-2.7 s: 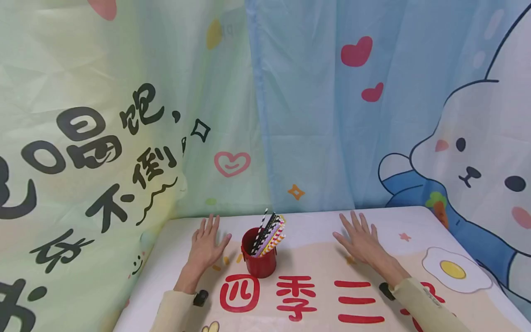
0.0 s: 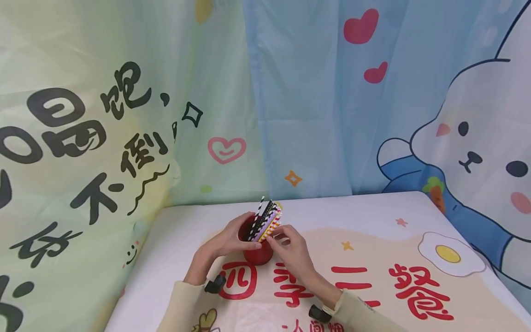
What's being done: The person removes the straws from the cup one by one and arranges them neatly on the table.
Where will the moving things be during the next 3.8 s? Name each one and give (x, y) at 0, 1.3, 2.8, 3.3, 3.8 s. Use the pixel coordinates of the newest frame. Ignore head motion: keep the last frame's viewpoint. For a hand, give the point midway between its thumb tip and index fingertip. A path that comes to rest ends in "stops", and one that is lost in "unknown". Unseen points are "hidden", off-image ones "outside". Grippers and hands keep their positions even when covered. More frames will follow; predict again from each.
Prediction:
orange and white striped straw: (268, 231) (277, 214) (283, 203) (302, 210) (304, 210)
right hand: (274, 234) (288, 211) (297, 202) (296, 209) (299, 211)

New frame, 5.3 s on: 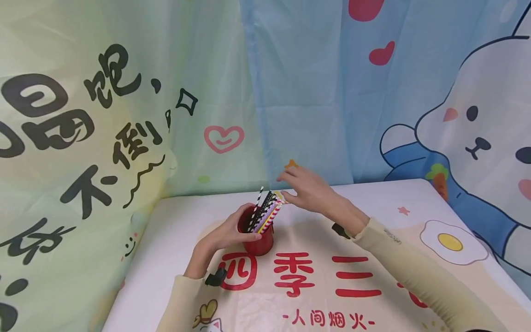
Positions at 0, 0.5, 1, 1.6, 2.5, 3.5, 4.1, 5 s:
pink and white striped straw: (267, 220) hidden hidden hidden (265, 222) (304, 175) (300, 204) (299, 208)
right hand: (285, 189) (266, 220) (267, 224) (268, 224) (276, 206) (328, 177) (320, 201) (312, 204)

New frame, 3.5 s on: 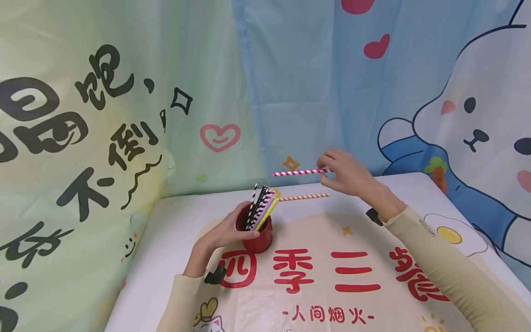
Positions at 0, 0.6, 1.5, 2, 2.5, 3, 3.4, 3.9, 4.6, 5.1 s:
pink and white striped straw: (300, 172) (297, 201) stops
right hand: (325, 174) (318, 198) (310, 201) (310, 201) (311, 200) (310, 199) (307, 201) (285, 212) (274, 211) (273, 210)

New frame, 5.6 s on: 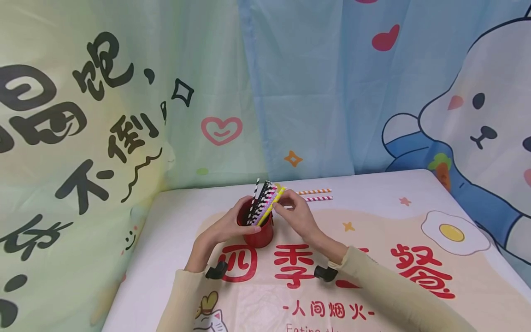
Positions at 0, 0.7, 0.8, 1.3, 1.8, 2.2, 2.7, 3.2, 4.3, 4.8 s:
yellow straw: (271, 206) (290, 180) (296, 175) (297, 181) (314, 198) (306, 206) (305, 207) (305, 206) (299, 205) (299, 205)
right hand: (280, 200) (302, 171) (305, 167) (303, 183) (301, 197) (294, 203) (295, 205) (295, 205) (290, 205) (280, 208)

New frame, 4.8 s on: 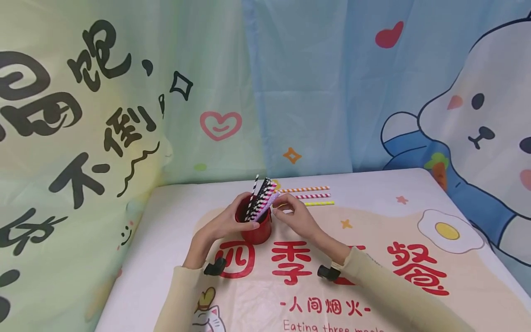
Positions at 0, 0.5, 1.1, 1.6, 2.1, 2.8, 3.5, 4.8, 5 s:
lilac straw: (265, 207) (265, 208) (266, 207) (269, 204) (275, 199) (302, 183) (298, 201) (305, 213) (305, 213)
right hand: (279, 205) (275, 205) (275, 204) (278, 199) (288, 192) (315, 175) (304, 200) (292, 209) (292, 208)

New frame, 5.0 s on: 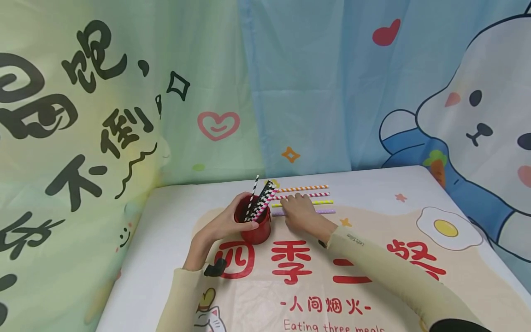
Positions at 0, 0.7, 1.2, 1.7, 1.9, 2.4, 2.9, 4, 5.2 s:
pink and white striped straw: (263, 206) (263, 206) (263, 206) (264, 205) (264, 205) (264, 204) (264, 205) (273, 196) (288, 197)
right hand: (291, 208) (294, 210) (281, 208) (275, 204) (274, 203) (272, 202) (271, 202) (284, 190) (303, 198)

